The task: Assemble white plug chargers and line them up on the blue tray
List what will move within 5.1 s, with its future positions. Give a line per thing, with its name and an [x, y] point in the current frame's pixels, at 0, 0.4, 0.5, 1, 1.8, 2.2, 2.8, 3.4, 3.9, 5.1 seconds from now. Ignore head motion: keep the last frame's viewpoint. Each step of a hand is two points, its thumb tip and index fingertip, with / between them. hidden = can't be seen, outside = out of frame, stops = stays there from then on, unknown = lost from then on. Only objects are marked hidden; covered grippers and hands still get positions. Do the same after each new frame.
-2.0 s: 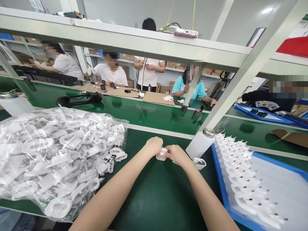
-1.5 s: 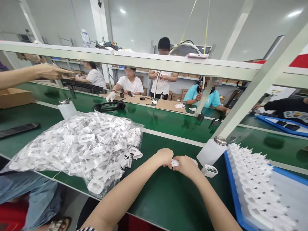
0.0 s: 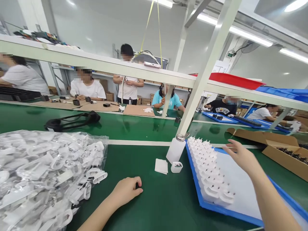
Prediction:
left hand: [141, 187]/[139, 188] [141, 188]/[141, 185] [142, 188]/[140, 185] [132, 147]/[129, 144] [133, 148]/[132, 145] stops
right hand: [224, 149]/[225, 143] [134, 181]/[129, 189] [134, 169]/[130, 176] [137, 170]/[133, 176] [137, 174]/[134, 177] [137, 174]/[134, 177] [137, 174]/[134, 177] [137, 174]/[134, 177] [137, 174]/[134, 177] [93, 184]/[95, 179]

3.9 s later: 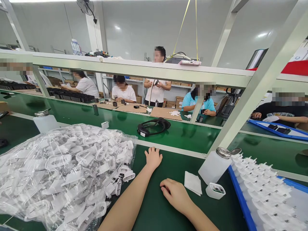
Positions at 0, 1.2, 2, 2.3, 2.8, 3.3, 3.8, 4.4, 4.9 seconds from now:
white two-pin plug cap: [129, 176] [127, 178] [164, 181] [164, 180] [183, 168] [177, 168] stops
white charger body shell: [105, 125] [105, 125] [105, 125] [138, 128] [182, 162] [173, 173] [170, 173] [173, 173] [179, 189]
right hand: [164, 186]/[161, 188] [123, 183]/[125, 178] [165, 182]/[163, 179] [166, 180]/[163, 178] [184, 171]/[183, 166] [180, 169]/[177, 166] [178, 170]/[176, 165] [178, 176]/[179, 172] [178, 176]/[178, 173]

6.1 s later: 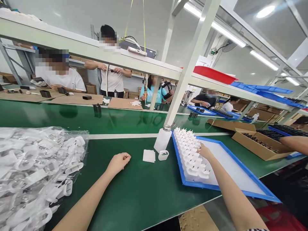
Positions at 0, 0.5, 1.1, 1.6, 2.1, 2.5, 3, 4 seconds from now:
white two-pin plug cap: hidden hidden [76, 171] [131, 153] [131, 156] [131, 157] [131, 156] [129, 161]
left hand: [129, 157]/[130, 160] [128, 161]/[130, 161] [128, 161]/[130, 160] [126, 148]/[131, 152] [127, 149]/[131, 151] [128, 150]/[131, 151] [127, 149]/[131, 151] [130, 152]/[130, 155]
right hand: [196, 148]/[196, 141] [141, 171]/[139, 162] [84, 166]/[83, 167] [136, 154]/[134, 154] [136, 157]/[135, 157] [136, 158]/[134, 158] [137, 158]/[135, 157] [131, 166]/[129, 161]

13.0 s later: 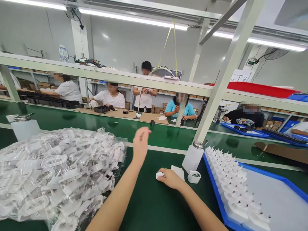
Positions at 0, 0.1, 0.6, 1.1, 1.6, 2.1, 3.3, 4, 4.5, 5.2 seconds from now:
white two-pin plug cap: [160, 175] [159, 172] [159, 177] [159, 178] [159, 178] [159, 178] [159, 174] [173, 160] [166, 163] [166, 163]
white charger body shell: [101, 131] [101, 131] [101, 131] [101, 131] [101, 131] [101, 131] [153, 132] [169, 155] [164, 156] [164, 157]
right hand: [159, 178]/[158, 176] [158, 175]/[158, 174] [158, 178]/[156, 177] [157, 179]/[156, 177] [158, 179]/[157, 177] [158, 179]/[157, 178] [157, 175]/[158, 172] [171, 160]/[171, 157] [166, 163]/[164, 161] [168, 167]/[166, 164]

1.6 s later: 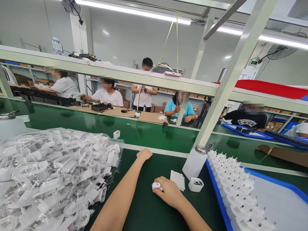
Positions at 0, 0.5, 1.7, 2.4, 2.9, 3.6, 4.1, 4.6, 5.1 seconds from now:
white two-pin plug cap: [157, 186] [156, 186] [156, 181] [172, 165] [165, 169] stops
white charger body shell: [116, 134] [116, 134] [147, 135] [167, 169] [162, 171] [163, 173] [166, 169] [167, 173] [167, 167]
left hand: [150, 154]/[150, 156] [147, 152]/[148, 153] [142, 137]/[139, 135] [164, 178]/[166, 168] [165, 177]/[165, 169] [164, 174]/[164, 170] [163, 177]/[161, 168] [162, 176]/[162, 172] [160, 175]/[162, 169]
right hand: [155, 188]/[154, 185] [156, 188]/[154, 186] [155, 182]/[156, 179] [171, 166]/[171, 162] [165, 169]/[163, 166] [167, 174]/[165, 170] [167, 175]/[169, 175] [168, 176]/[171, 176] [168, 177]/[167, 171]

